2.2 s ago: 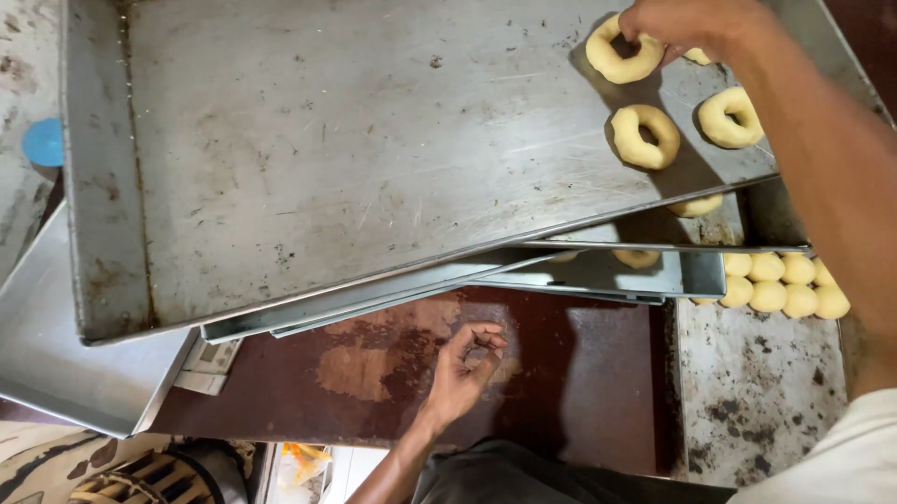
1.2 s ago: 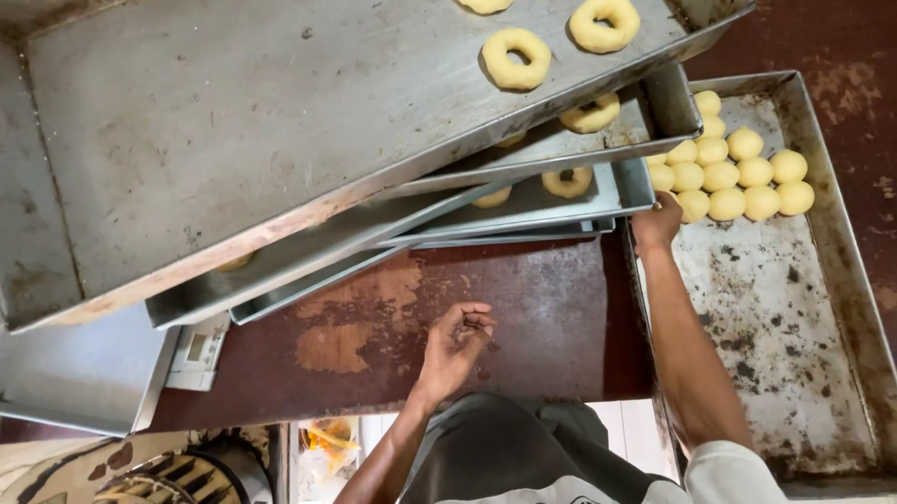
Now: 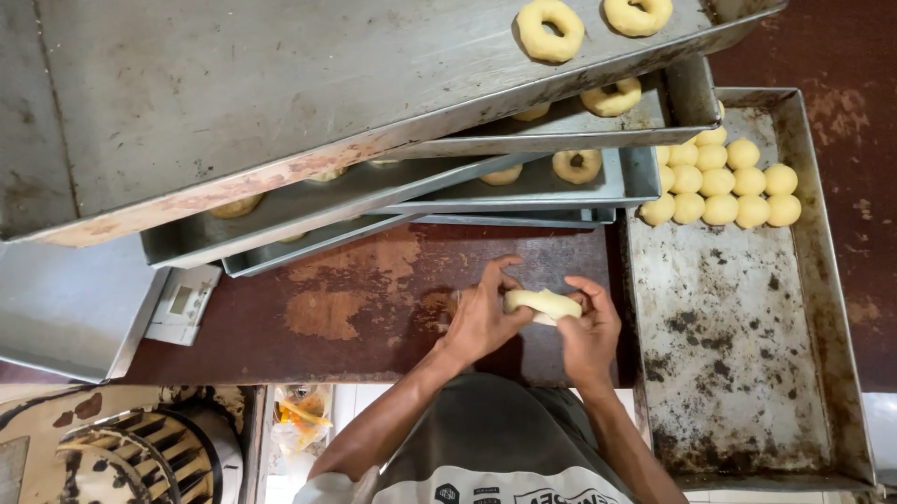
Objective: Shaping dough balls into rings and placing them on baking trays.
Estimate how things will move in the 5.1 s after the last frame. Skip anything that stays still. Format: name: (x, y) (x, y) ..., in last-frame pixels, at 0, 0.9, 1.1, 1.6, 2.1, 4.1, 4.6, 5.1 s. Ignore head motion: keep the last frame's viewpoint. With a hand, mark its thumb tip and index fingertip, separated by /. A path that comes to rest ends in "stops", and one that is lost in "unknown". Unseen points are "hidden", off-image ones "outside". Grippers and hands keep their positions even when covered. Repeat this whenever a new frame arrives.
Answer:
yellow dough piece: (542, 305) (528, 301) (526, 302) (528, 305) (525, 302) outside hidden hidden
yellow dough piece: (656, 209) (656, 209) (656, 209) (656, 209) (656, 209) (656, 209) (668, 213) (585, 284)
left hand: (521, 309)/(516, 260) (519, 312)/(524, 264) (514, 308)/(523, 297) (527, 322)/(528, 261) (519, 314)/(526, 285) (450, 290)/(449, 255) (498, 314)/(502, 281) (517, 327)/(511, 286)
right hand: (561, 319)/(571, 279) (537, 317)/(533, 262) (542, 309)/(537, 277) (529, 319)/(530, 267) (531, 324)/(523, 264) outside (669, 208)/(684, 200) (594, 300)/(597, 275)

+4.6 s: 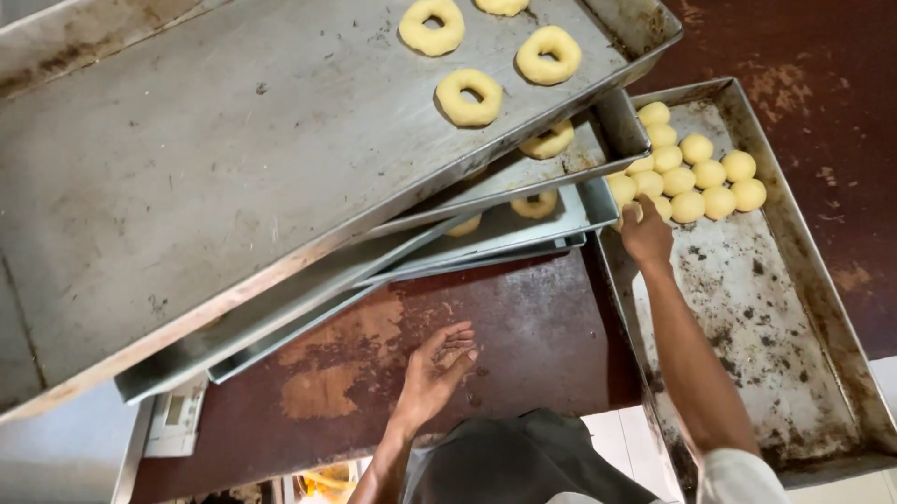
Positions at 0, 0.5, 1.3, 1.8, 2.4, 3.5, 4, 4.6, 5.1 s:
yellow dough piece: (626, 214) (556, 309) (531, 331) (521, 345) (513, 355) (497, 342) (498, 358) (450, 70) (377, 138)
left hand: (474, 361)/(472, 326) (496, 369)/(483, 327) (530, 348)/(492, 283) (509, 370)/(514, 356) (494, 359)/(498, 298) (492, 360)/(487, 308) (491, 370)/(489, 357) (439, 368)/(436, 331) (445, 352)/(444, 319)
right hand: (627, 209)/(641, 196) (570, 322)/(567, 296) (533, 346)/(568, 295) (524, 355)/(524, 325) (512, 367)/(510, 305) (510, 356)/(492, 304) (502, 371)/(504, 362) (443, 73)/(429, 35) (380, 135)/(382, 95)

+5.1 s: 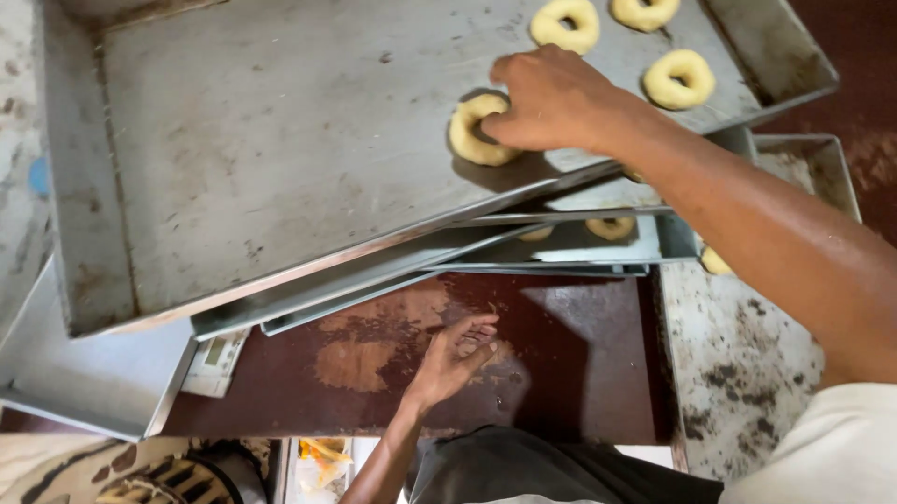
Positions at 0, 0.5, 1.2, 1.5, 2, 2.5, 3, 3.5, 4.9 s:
yellow dough piece: (716, 260) (716, 260) (686, 296) (573, 341) (545, 351) (552, 350) (550, 352) (554, 363) (568, 368)
left hand: (492, 352)/(497, 319) (509, 366)/(513, 339) (525, 373)/(530, 344) (575, 367)/(568, 319) (545, 364)/(514, 295) (537, 355)/(545, 308) (542, 370)/(548, 350) (535, 377)/(543, 361) (556, 404)/(555, 337)
right hand: (501, 128)/(506, 89) (776, 274)/(779, 254) (700, 299)/(697, 285) (570, 364)/(595, 301) (542, 363)/(578, 307) (555, 370)/(564, 316) (564, 360)/(562, 322) (559, 373)/(558, 332) (567, 381)/(562, 369)

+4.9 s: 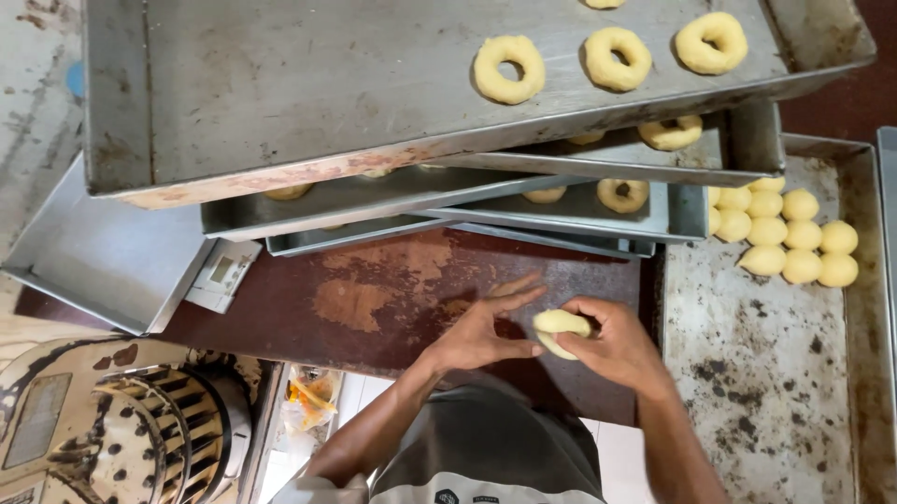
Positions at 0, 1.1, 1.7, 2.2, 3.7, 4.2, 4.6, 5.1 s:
yellow dough piece: (562, 330) outside outside (504, 1) stops
yellow dough piece: (764, 260) (764, 260) (764, 260) (764, 260) (554, 297) (557, 309) stops
left hand: (544, 355)/(551, 292) (456, 271)/(476, 221) (479, 283)/(496, 247) (490, 308)/(503, 280) (553, 314)/(536, 246) (545, 310)/(547, 242) (541, 336)/(543, 325) (544, 325)/(555, 254)
right hand: (558, 338)/(555, 327) outside outside (860, 248)/(872, 229) (546, 313)/(581, 269) (560, 328)/(585, 274) (556, 333)/(588, 253) (552, 328)/(542, 309)

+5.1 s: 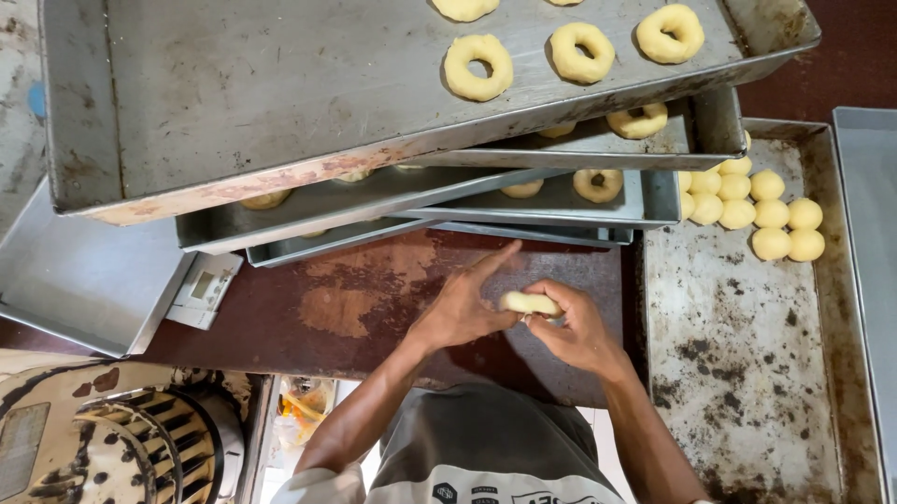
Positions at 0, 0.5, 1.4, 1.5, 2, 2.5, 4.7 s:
yellow dough piece: (530, 304) (518, 302) (523, 293) (521, 291) (526, 282) (524, 288) outside
left hand: (519, 318)/(526, 249) (515, 313)/(514, 301) (516, 322)/(516, 290) (508, 302)/(510, 289) (513, 292)/(517, 267) (513, 291)/(519, 275) (457, 285)/(461, 258)
right hand: (527, 321)/(517, 303) (523, 304)/(516, 273) (525, 302)/(516, 270) (526, 301)/(514, 265) (531, 288)/(534, 252) (530, 302)/(530, 280) unknown

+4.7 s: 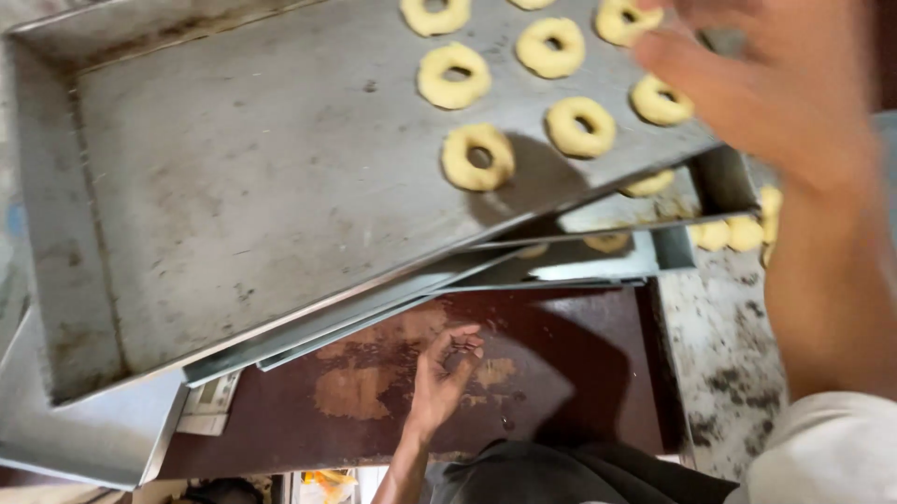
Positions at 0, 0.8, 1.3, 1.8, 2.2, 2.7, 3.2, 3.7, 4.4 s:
yellow dough piece: hidden (777, 236) (580, 356) (576, 359) (585, 355) (569, 357) (560, 372) (551, 378) (547, 365)
left hand: (479, 357)/(479, 328) (526, 387)/(526, 355) (593, 381)/(584, 344) (577, 384)/(549, 314) (574, 373)/(537, 304) (556, 374)/(546, 324) (563, 391)/(555, 334) (552, 395)/(547, 385) (541, 371)/(538, 354)

